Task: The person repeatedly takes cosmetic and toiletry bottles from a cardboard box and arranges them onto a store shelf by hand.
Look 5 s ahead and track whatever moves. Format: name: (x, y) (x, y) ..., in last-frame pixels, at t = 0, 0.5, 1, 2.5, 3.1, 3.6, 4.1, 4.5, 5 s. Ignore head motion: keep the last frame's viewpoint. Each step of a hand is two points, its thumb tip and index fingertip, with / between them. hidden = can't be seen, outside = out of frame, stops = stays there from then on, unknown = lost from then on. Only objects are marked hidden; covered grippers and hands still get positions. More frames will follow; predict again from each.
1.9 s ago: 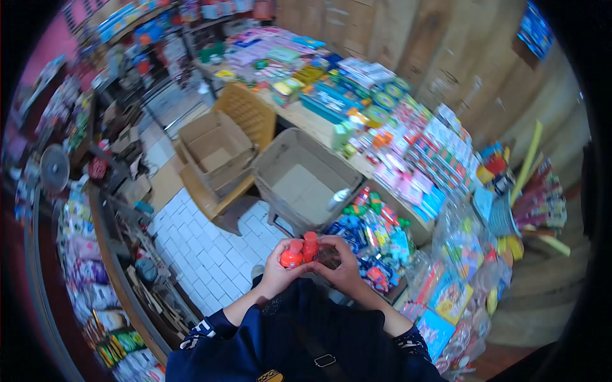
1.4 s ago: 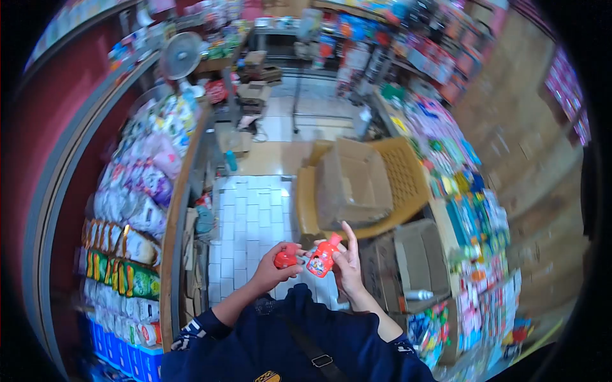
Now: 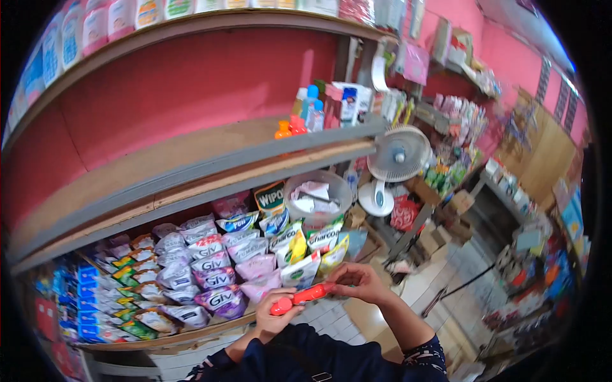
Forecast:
small red bottle: (312, 293) (305, 87) (289, 113) (291, 120) stops
small red bottle: (281, 307) (263, 261) (272, 256) (270, 224) (283, 180) (278, 104) (282, 120) (282, 120) (286, 115)
left hand: (303, 308)/(291, 297) (269, 260)/(270, 255) (274, 252)/(270, 250) (261, 218)/(261, 209) (272, 176)/(264, 159) (273, 229)/(275, 219) (269, 228)/(272, 224) (271, 229)/(273, 224) (302, 236)/(301, 233)
right hand: (336, 290)/(333, 281) (324, 83)/(323, 77) (291, 103)/(290, 102) (283, 89)/(278, 85) (288, 168)/(281, 164) (281, 94)/(279, 92) (284, 111)/(284, 107) (284, 113)/(282, 111) (357, 130)/(351, 122)

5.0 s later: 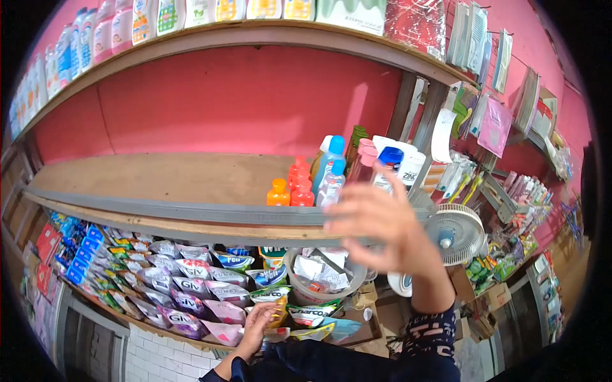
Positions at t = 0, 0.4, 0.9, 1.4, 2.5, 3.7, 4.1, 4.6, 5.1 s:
left hand: (268, 311)/(273, 306) (303, 346)/(306, 339) outside/(229, 380) unknown
right hand: (347, 241)/(335, 229) (355, 323)/(346, 321) outside outside unknown

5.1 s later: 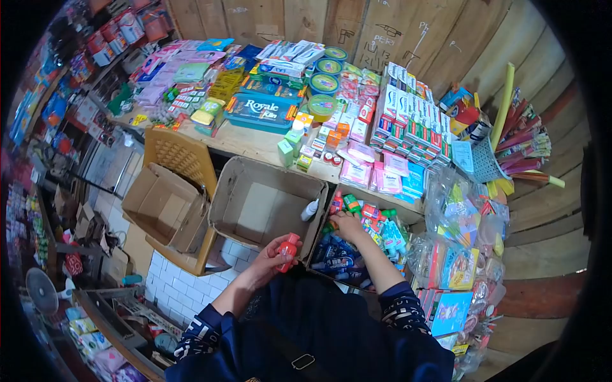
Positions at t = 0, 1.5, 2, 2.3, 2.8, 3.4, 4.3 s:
small red bottle: (288, 252) (171, 355) (145, 362) (123, 355) (111, 365) hidden hidden
small green bottle: (329, 227) (141, 369) (108, 361) (86, 348) (82, 357) (59, 344) (53, 330)
left hand: (292, 256)/(294, 234) (150, 377)/(143, 371) (116, 364)/(113, 366) (92, 351)/(92, 356) (84, 360)/(85, 364) unknown
right hand: (337, 231)/(332, 221) (138, 363)/(130, 360) (98, 350)/(98, 351) (77, 338)/(78, 341) (73, 348)/(73, 350) unknown

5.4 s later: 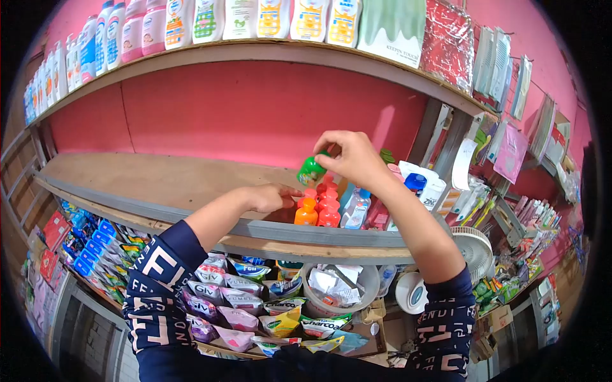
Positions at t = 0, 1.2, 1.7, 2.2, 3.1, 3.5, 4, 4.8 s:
small green bottle: (313, 169) (308, 191) stops
left hand: (292, 205)/(300, 195) (279, 196)/(281, 188) (153, 371)/(151, 359) unknown
right hand: (322, 159)/(321, 151) (317, 160)/(318, 153) (177, 337)/(175, 338) unknown

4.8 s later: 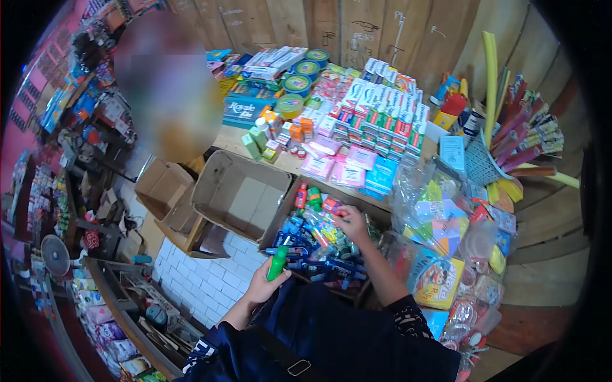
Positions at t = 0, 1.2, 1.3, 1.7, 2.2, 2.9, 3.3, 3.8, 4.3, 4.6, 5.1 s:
small green bottle: (277, 264) (177, 286) (163, 294) (123, 319) (98, 309) (76, 315) (65, 307) (63, 301) (70, 308) (73, 312) (75, 313)
small red bottle: (334, 206) (178, 278) (160, 288) (113, 310) (87, 298) (60, 303) (52, 296) (46, 289) (43, 321) (49, 323) (49, 323)
left hand: (289, 273)/(287, 261) (180, 290)/(181, 278) (167, 300)/(165, 287) (122, 319)/(120, 311) (94, 304)/(94, 302) (71, 306)/(72, 310) (60, 299)/(61, 303) (57, 293)/(59, 298) (64, 301)/(66, 306) (66, 305)/(68, 310) (69, 307)/(70, 312)
right hand: (333, 219)/(336, 210) (174, 266)/(179, 265) (154, 276)/(158, 274) (108, 302)/(109, 302) (81, 291)/(83, 294) (58, 298)/(58, 303) (50, 292)/(50, 296) (43, 286)/(43, 289) unknown

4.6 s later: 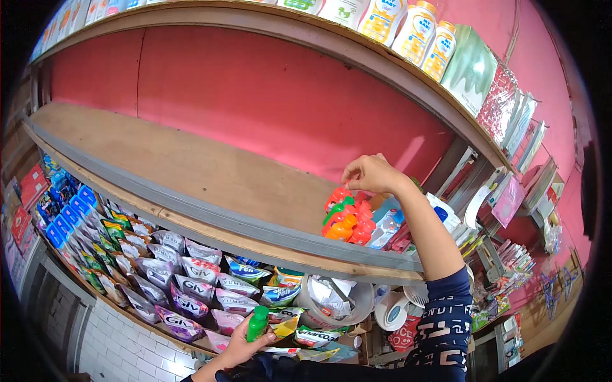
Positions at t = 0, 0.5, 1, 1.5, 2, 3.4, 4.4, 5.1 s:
small green bottle: (257, 324) (258, 320) (259, 320) (290, 268) (375, 165) (341, 186) (358, 188) hidden
small red bottle: (338, 198) (336, 199) (335, 201) (344, 198) (352, 195) (352, 195) (352, 195) hidden
left hand: (274, 336)/(270, 320) (272, 330)/(268, 315) (275, 331)/(272, 315) (310, 294)/(307, 258) (348, 176)/(332, 156) (323, 212)/(328, 196) (333, 195)/(344, 172) unknown
right hand: (349, 190)/(347, 183) (349, 196)/(344, 189) (344, 196)/(341, 191) (383, 222)/(354, 202) (385, 156)/(378, 146) (348, 189)/(340, 178) (361, 161)/(353, 154) unknown

